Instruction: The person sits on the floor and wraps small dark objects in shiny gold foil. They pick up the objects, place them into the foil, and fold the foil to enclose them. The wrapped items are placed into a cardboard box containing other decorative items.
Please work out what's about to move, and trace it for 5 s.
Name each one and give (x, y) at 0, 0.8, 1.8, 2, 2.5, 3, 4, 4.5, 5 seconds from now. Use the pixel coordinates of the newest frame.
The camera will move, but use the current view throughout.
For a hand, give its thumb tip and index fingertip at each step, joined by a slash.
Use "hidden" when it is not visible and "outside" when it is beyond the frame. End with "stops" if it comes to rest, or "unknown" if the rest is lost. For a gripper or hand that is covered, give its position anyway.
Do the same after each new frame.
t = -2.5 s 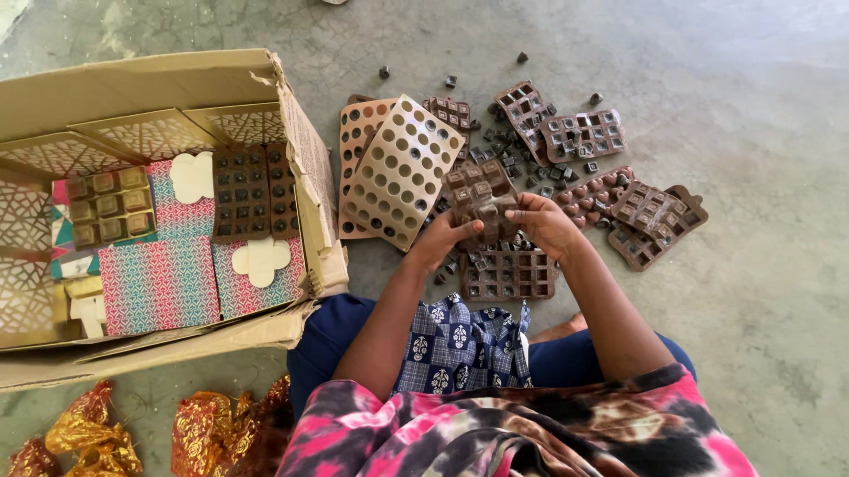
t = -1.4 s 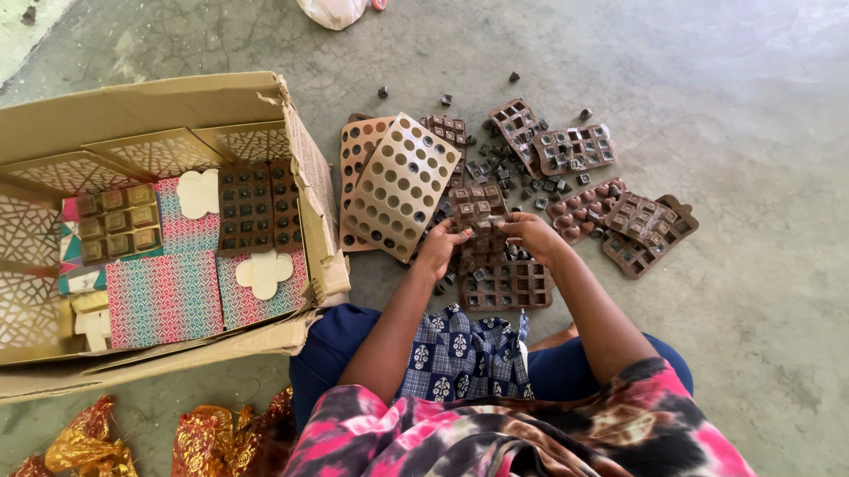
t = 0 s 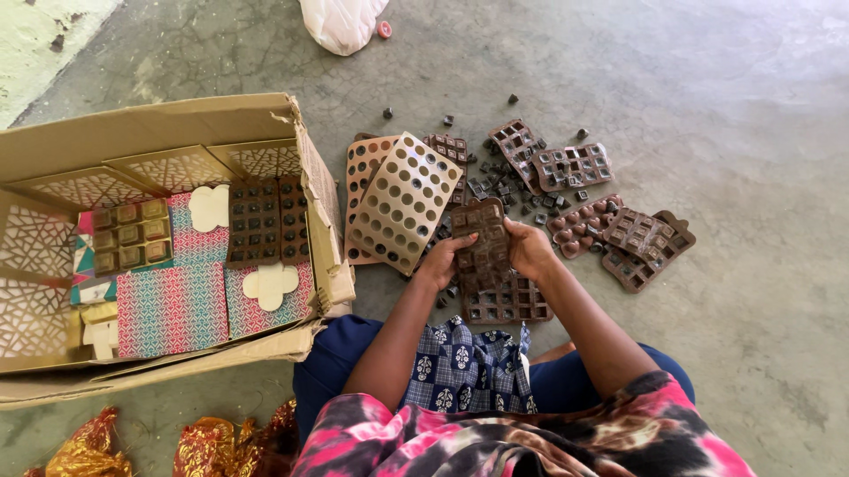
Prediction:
brown silicone mold with square cavities: (482, 244) (499, 236) (453, 250) (456, 251) (462, 249) (447, 228) (459, 240) (482, 258) (481, 255)
left hand: (473, 235)/(480, 236) (453, 217)/(450, 208) (411, 222)/(461, 211) (414, 223)/(460, 212) (414, 222)/(448, 214) (434, 217)/(446, 211) (446, 227)/(460, 225) (468, 245)/(481, 242) (466, 240)/(481, 235)
right hand: (509, 219)/(496, 224) (525, 202)/(516, 213) (488, 257)/(475, 253) (483, 265)/(481, 263) (487, 248)/(483, 247) (525, 239)/(526, 236) (510, 239)/(511, 236) (506, 226)/(502, 220) (508, 223)/(519, 214)

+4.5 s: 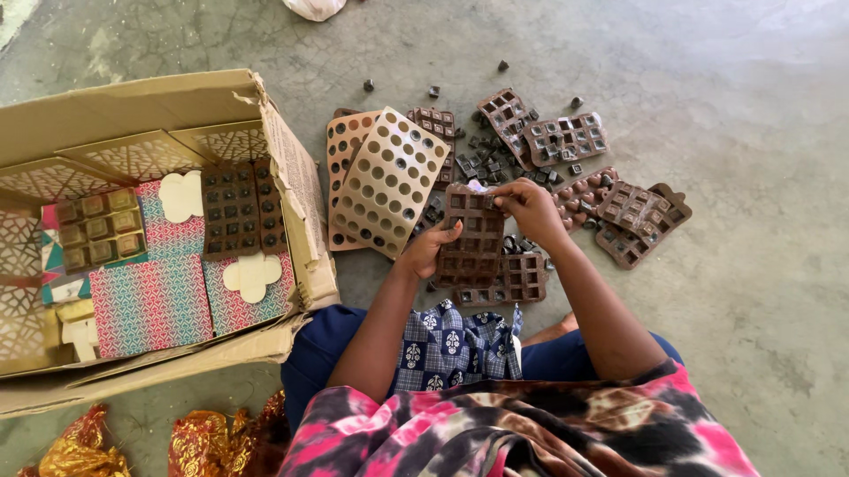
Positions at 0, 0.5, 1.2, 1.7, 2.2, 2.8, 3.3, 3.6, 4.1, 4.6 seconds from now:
brown silicone mold with square cavities: (472, 235) (471, 231) (450, 215) (465, 225) (467, 230) (439, 212) (445, 214) (460, 227) (477, 238) (479, 253)
small dark cube piece: hidden hidden hidden hidden hidden hidden hidden (501, 183) (474, 200) hidden
left hand: (457, 221)/(471, 218) (456, 216)/(471, 211) (431, 199)/(451, 196) (447, 212)/(461, 208) (450, 214)/(465, 212) (418, 194)/(438, 190) (424, 198)/(440, 191) (442, 213)/(458, 207) (466, 226)/(472, 225) (475, 234)/(484, 221)
right hand: (497, 200)/(492, 195) (498, 197)/(509, 187) (496, 234)/(495, 219) (480, 197)/(485, 192) (474, 208)/(473, 197) (499, 216)/(494, 207) (502, 219)/(495, 214) (505, 188)/(502, 173) (481, 207)/(478, 197) (477, 208)/(478, 202)

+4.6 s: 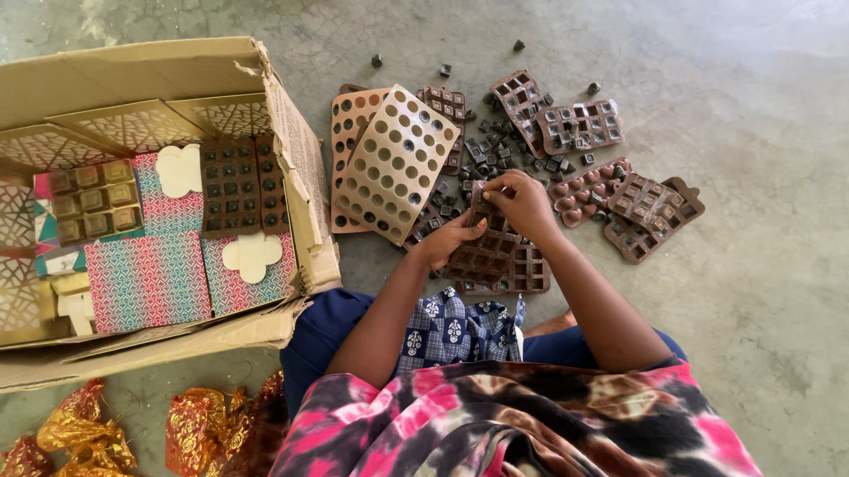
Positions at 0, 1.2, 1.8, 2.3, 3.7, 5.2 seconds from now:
brown silicone mold with square cavities: (486, 241) (468, 214) (463, 219) (464, 218) (474, 210) (485, 210)
left hand: (482, 221)/(491, 208) (432, 186)/(468, 190) (420, 183)/(467, 187) (420, 183)/(466, 188) (429, 179)/(468, 183) (441, 177)/(490, 186)
right hand: (487, 195)/(488, 188) (538, 181)/(540, 176) (461, 209)/(459, 200) (461, 213)/(456, 202) (537, 182)/(546, 154) (505, 219)/(503, 198)

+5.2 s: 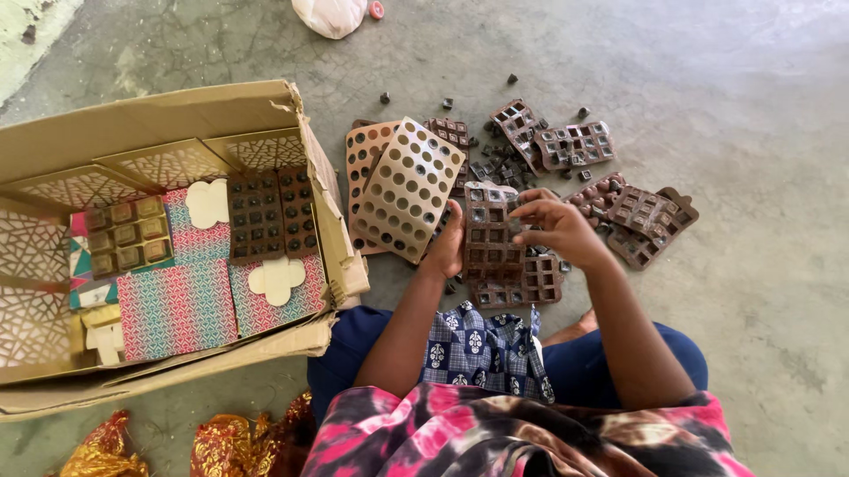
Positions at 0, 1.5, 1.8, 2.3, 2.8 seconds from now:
right hand: (514, 238)/(511, 218) (496, 243)/(501, 227) (497, 233)/(503, 221) (519, 211)/(518, 212) (522, 220)/(518, 208)

